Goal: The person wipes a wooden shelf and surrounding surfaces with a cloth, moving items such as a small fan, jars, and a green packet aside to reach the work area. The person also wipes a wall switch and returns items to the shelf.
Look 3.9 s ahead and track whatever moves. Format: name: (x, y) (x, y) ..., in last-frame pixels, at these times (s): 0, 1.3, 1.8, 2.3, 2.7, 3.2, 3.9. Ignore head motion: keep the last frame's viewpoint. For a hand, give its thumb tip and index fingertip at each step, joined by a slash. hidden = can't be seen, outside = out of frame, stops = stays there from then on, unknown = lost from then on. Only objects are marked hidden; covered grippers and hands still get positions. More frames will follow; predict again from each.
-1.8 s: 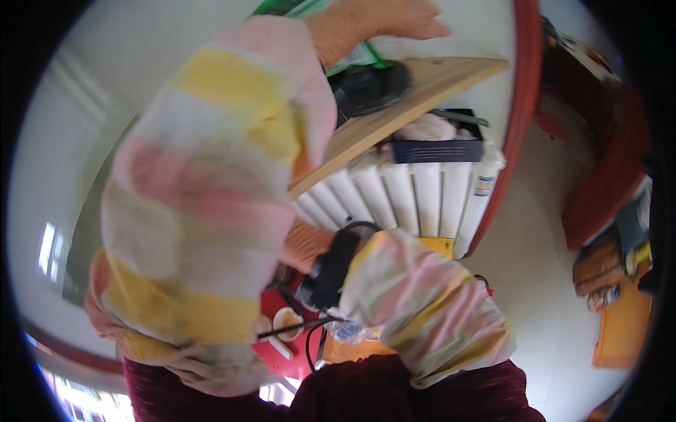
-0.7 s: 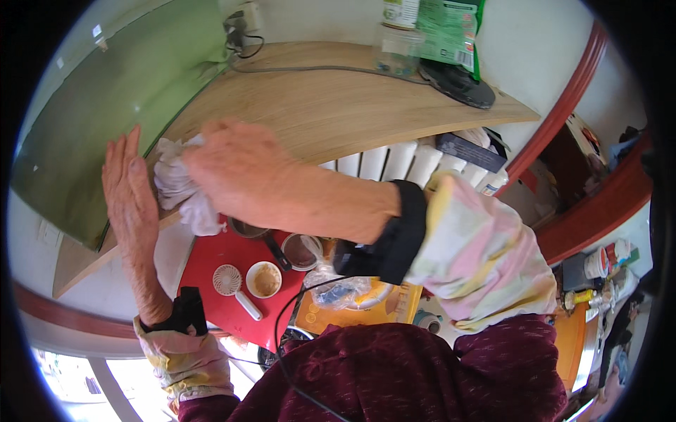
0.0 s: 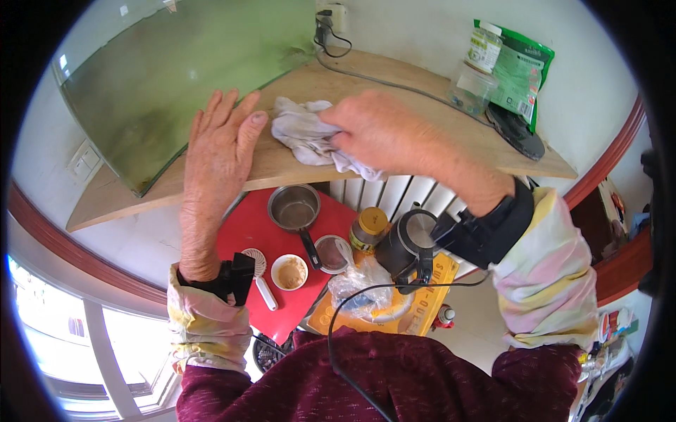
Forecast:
white cloth: (312, 135) (395, 73) (378, 66) (366, 63) (385, 73) (363, 55) (407, 74)
left hand: (254, 117)/(250, 95) (284, 146)/(244, 105) (288, 148)/(241, 110) (280, 147)/(237, 111) (270, 144)/(230, 109) (274, 154)/(233, 116) (245, 160)/(225, 116)
right hand: (348, 137)/(348, 128) (405, 68)/(394, 65) (379, 56)/(354, 49) (361, 58)/(337, 49) (402, 67)/(381, 61) (345, 37)/(345, 27) (418, 61)/(427, 67)

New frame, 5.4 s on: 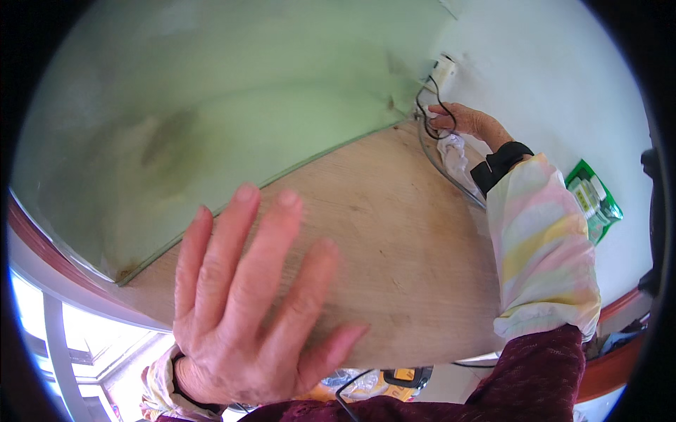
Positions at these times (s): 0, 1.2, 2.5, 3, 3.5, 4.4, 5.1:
white cloth: (452, 153) (454, 165) (428, 153) (411, 138) (376, 155) (495, 236) (375, 239)
grey power cord: (441, 172) (441, 172) (474, 190) hidden hidden (447, 173) (447, 173)
left hand: (356, 320)/(311, 250) (314, 294)/(312, 235) (336, 286)/(311, 239) (336, 281)/(313, 234) (343, 281)/(316, 230) (331, 264)/(305, 219) (330, 268)/(308, 209)
right hand: (431, 123)/(427, 117) (460, 154)/(451, 141) (461, 120)/(452, 108) (417, 131)/(416, 127) (399, 166)/(391, 150) (521, 176)/(504, 161) (396, 221)/(381, 192)

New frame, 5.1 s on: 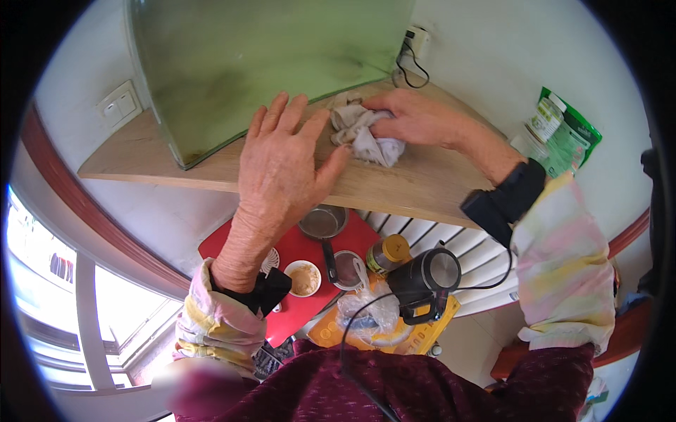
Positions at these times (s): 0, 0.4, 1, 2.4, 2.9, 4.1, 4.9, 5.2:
white cloth: (365, 134) (387, 107) (352, 105) (393, 136) (390, 136) (397, 98) (462, 123) (403, 102)
grey power cord: (421, 105) (421, 105) hidden (435, 112) (441, 119) (441, 93) (448, 86) (451, 86)
left hand: (336, 147)/(320, 111) (319, 137)/(307, 95) (288, 157)/(291, 118) (345, 121)/(346, 98) (359, 145)/(396, 118) (399, 100)/(390, 88) (456, 129)/(456, 118) (398, 106)/(391, 93)
right hand: (381, 128)/(370, 116) (407, 100)/(409, 95) (343, 96)/(354, 93) (449, 116)/(447, 115) (458, 123)/(457, 121) (457, 100)/(460, 99) (462, 95)/(462, 94) (461, 93)/(465, 92)

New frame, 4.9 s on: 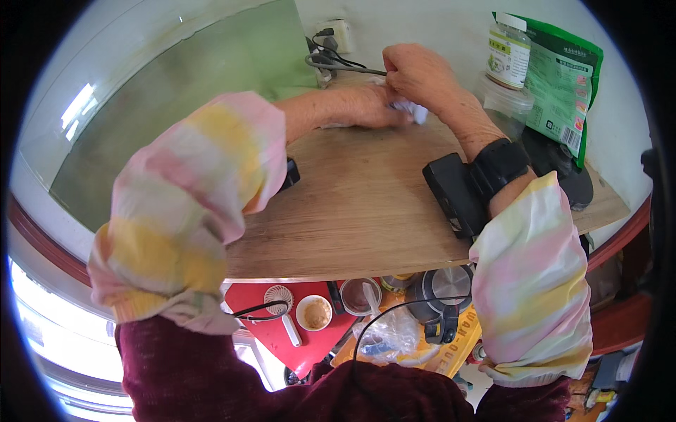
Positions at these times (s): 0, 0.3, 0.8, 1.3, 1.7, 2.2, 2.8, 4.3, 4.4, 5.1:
white cloth: (407, 110) (311, 125) (367, 90) (359, 119) (275, 139) (331, 106) (225, 147) (383, 153) (383, 153) (303, 179)
grey power cord: (375, 72) (379, 70) (380, 73) (379, 75) (378, 81) (379, 76) (372, 105) stops
left hand: (403, 120)/(407, 104) (312, 131)/(310, 115) (384, 96)/(379, 79) (347, 142)/(357, 120) (279, 137)/(278, 117) (358, 100)/(365, 80) (201, 117)/(211, 110) (176, 171)/(180, 158) (178, 179)/(182, 166) (141, 216)/(151, 194)
right hand: (397, 75)/(398, 73) (395, 72)/(401, 68) (396, 74)/(401, 70) (398, 76)/(403, 73) (401, 84)/(395, 79) (396, 78)/(402, 75) (360, 78)/(363, 75) (357, 93)/(381, 81) (352, 108)/(369, 86) (305, 176)/(282, 155)

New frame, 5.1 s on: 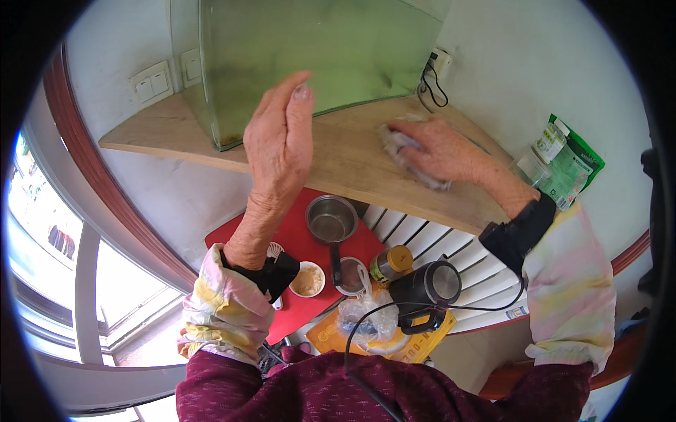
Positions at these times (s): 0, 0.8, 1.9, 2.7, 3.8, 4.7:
white cloth: (407, 151) (384, 138) (500, 199) (485, 194) (519, 202) (529, 158)
left hand: (300, 89)/(301, 80) (286, 97)/(288, 77) (285, 92)/(290, 79) (294, 99)/(296, 93) (304, 102)/(298, 95) (308, 106)/(300, 98)
right hand: (413, 149)/(398, 125) (353, 122)/(351, 113) (505, 187)/(516, 178) (486, 177)/(494, 169) (539, 185)/(537, 186) (560, 142)/(559, 125)

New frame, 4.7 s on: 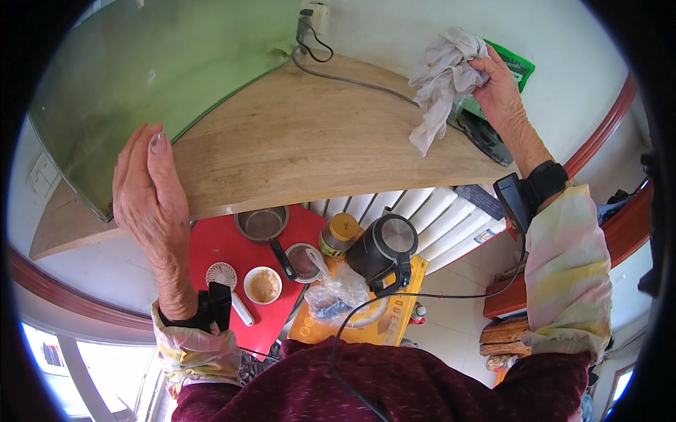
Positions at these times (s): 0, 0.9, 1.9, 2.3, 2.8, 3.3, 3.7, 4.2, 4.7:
white cloth: (444, 82) (315, 105) (301, 118) (106, 254) (252, 101) (177, 180) (167, 218) (359, 195) (459, 146)
left hand: (155, 138)/(154, 128) (178, 128)/(163, 127) (293, 131)/(290, 116) (104, 232)/(103, 208) (267, 73)/(267, 59) (149, 194)/(157, 167) (147, 222)/(154, 174) (355, 187)/(388, 163) (479, 174)/(481, 166)
right hand: (475, 56)/(470, 39) (319, 107)/(323, 75) (356, 113)/(353, 98) (349, 111)/(348, 97) (351, 110)/(354, 93) (357, 104)/(354, 89) (401, 86)/(378, 85) (427, 205)/(430, 168) (508, 155)/(493, 135)

